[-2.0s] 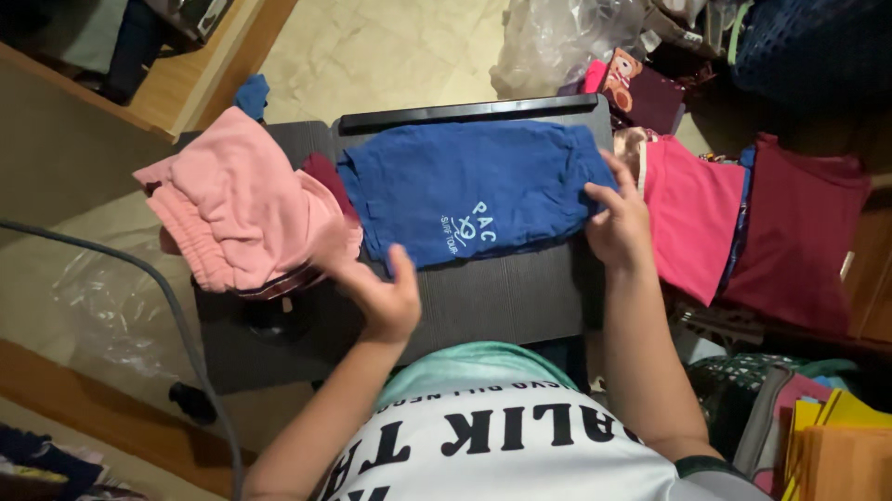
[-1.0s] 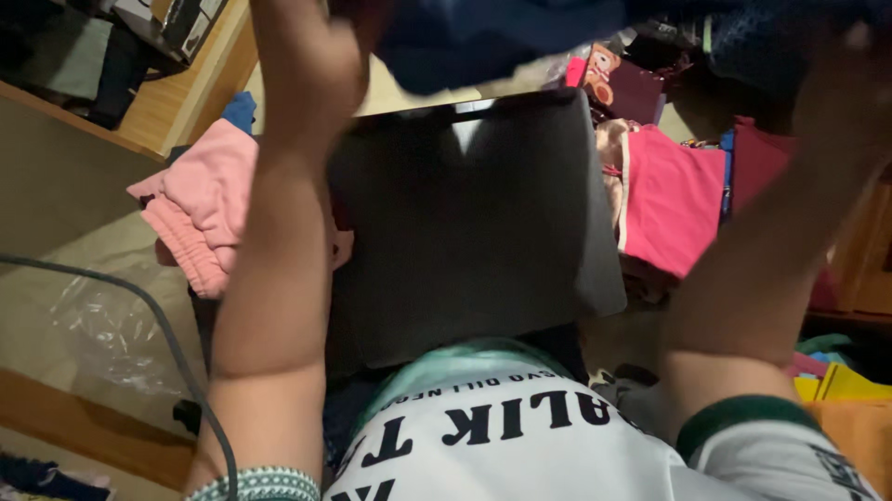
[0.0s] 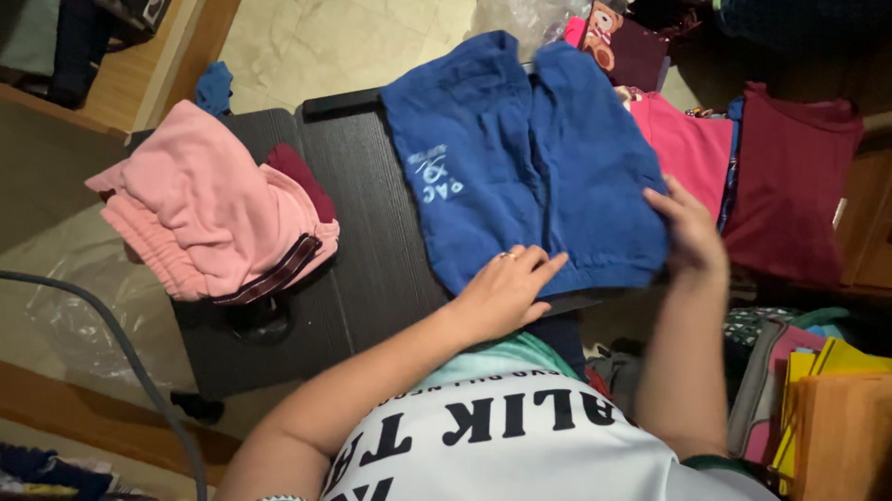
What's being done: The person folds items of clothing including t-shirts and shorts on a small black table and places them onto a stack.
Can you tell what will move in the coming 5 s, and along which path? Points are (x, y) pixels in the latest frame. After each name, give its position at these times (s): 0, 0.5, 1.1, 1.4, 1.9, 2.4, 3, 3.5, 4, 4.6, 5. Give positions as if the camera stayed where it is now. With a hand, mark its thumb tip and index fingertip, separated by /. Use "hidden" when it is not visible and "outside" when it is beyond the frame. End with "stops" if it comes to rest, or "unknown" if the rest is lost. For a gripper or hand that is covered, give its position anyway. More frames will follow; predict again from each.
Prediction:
blue shorts with white print: (530, 170) (489, 148) (449, 194) (453, 187) (447, 189) (476, 193) (476, 196) (514, 212) (481, 55) (498, 153) (483, 154)
left hand: (544, 307)/(561, 250) (399, 192)/(450, 174) (428, 206)/(434, 191) (425, 202)/(441, 191) (438, 237)/(453, 207) (449, 249)/(430, 203) (439, 223)/(401, 207) (445, 225)/(447, 208) (384, 127)/(387, 62) (454, 214)/(454, 142) (411, 153)/(399, 97)
right hand: (649, 190)/(642, 177) (518, 213)/(505, 162) (480, 173)/(458, 148) (423, 78)/(410, 31) (545, 297)/(521, 250) (557, 209)/(568, 189) (534, 128)/(540, 125) (537, 141)/(514, 90) (614, 13)/outside (540, 208)/(537, 145) (535, 195)/(545, 127)

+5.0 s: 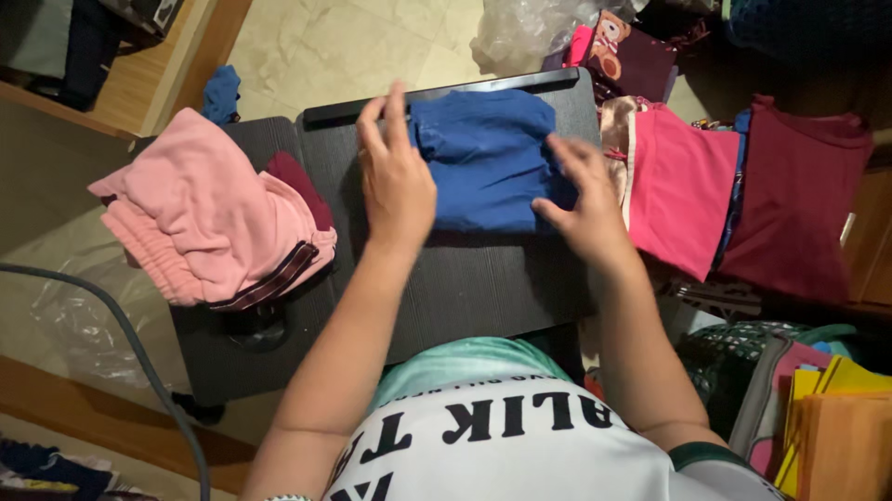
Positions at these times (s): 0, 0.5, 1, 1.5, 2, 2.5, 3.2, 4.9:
blue shorts with white print: (488, 160) (481, 155) (507, 193) (699, 212) (696, 205) (689, 201) stops
pink shorts with maroon trim: (216, 213) (216, 213) (216, 213) (216, 213) (216, 213) (216, 213) (236, 204) outside
left hand: (417, 158)/(407, 103) (477, 182)/(461, 119) (499, 167)/(469, 109) (666, 257)/(628, 174) (637, 264)/(612, 189) (639, 261)/(624, 192) (234, 269)/(159, 236) (242, 59)/(254, 50)
right hand: (538, 202)/(550, 135) (478, 179)/(497, 123) (542, 234)/(548, 219) (726, 261)/(711, 223) (732, 238)/(760, 209) (741, 231)/(762, 219) (338, 283)/(288, 225) (622, 19)/(604, 1)

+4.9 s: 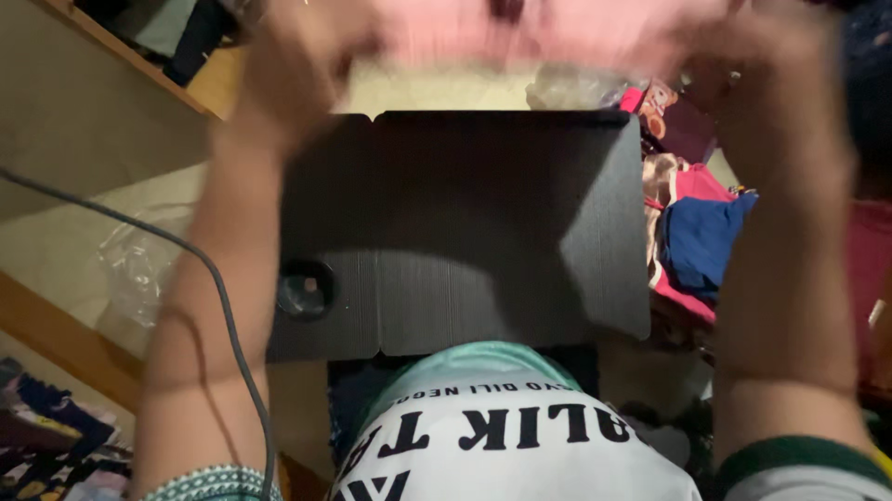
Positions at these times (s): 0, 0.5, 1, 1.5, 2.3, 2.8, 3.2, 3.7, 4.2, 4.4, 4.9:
pink shorts with maroon trim: (516, 31) (482, 198) (493, 217) (495, 219) (498, 213) (496, 215) (501, 220) (533, 216) (450, 209) (446, 212) (447, 220)
left hand: (346, 62)/(360, 56) (392, 315)/(416, 300) (500, 266)/(516, 244) (498, 113)/(457, 89) (487, 113)/(480, 101) (475, 114)/(463, 97) (541, 186)/(538, 138) (479, 177)/(514, 158) (397, 242)/(400, 205) (391, 267)/(384, 212) (388, 268)/(338, 255)
right hand: (694, 75)/(681, 58) (598, 302)/(570, 275) (620, 253)/(642, 258) (522, 126)/(531, 112) (517, 99)/(531, 99) (617, 56)/(636, 50) (632, 212)/(635, 233) (659, 210)/(661, 158) (498, 352)/(456, 279) (513, 322)/(483, 290) (501, 173)/(525, 172)

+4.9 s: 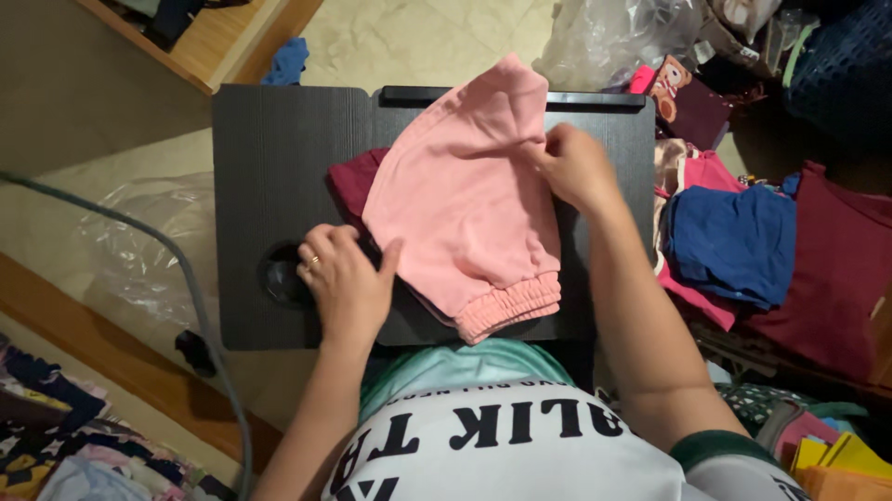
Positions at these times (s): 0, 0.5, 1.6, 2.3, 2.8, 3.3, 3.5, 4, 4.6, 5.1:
pink shorts with maroon trim: (463, 198) (497, 196) (512, 199) (582, 204) (725, 264) (863, 305) outside (803, 235) (784, 240) (801, 255)
left hand: (401, 246)/(349, 231) (399, 184)/(330, 122) (392, 185)/(366, 141) (509, 219)/(479, 166) (582, 257)/(583, 231) (730, 290)/(738, 234) (813, 230)/(796, 163) (719, 268)/(696, 230) (720, 275)/(683, 226) (744, 256)/(686, 199)
right hand: (520, 151)/(545, 150) (593, 81)/(595, 66) (566, 186)/(585, 148) (516, 206)/(547, 149) (651, 285)/(700, 257) (798, 318)/(742, 287) (885, 301)/outside (813, 251)/(833, 225) (758, 256)/(821, 228) (770, 239)/(847, 203)

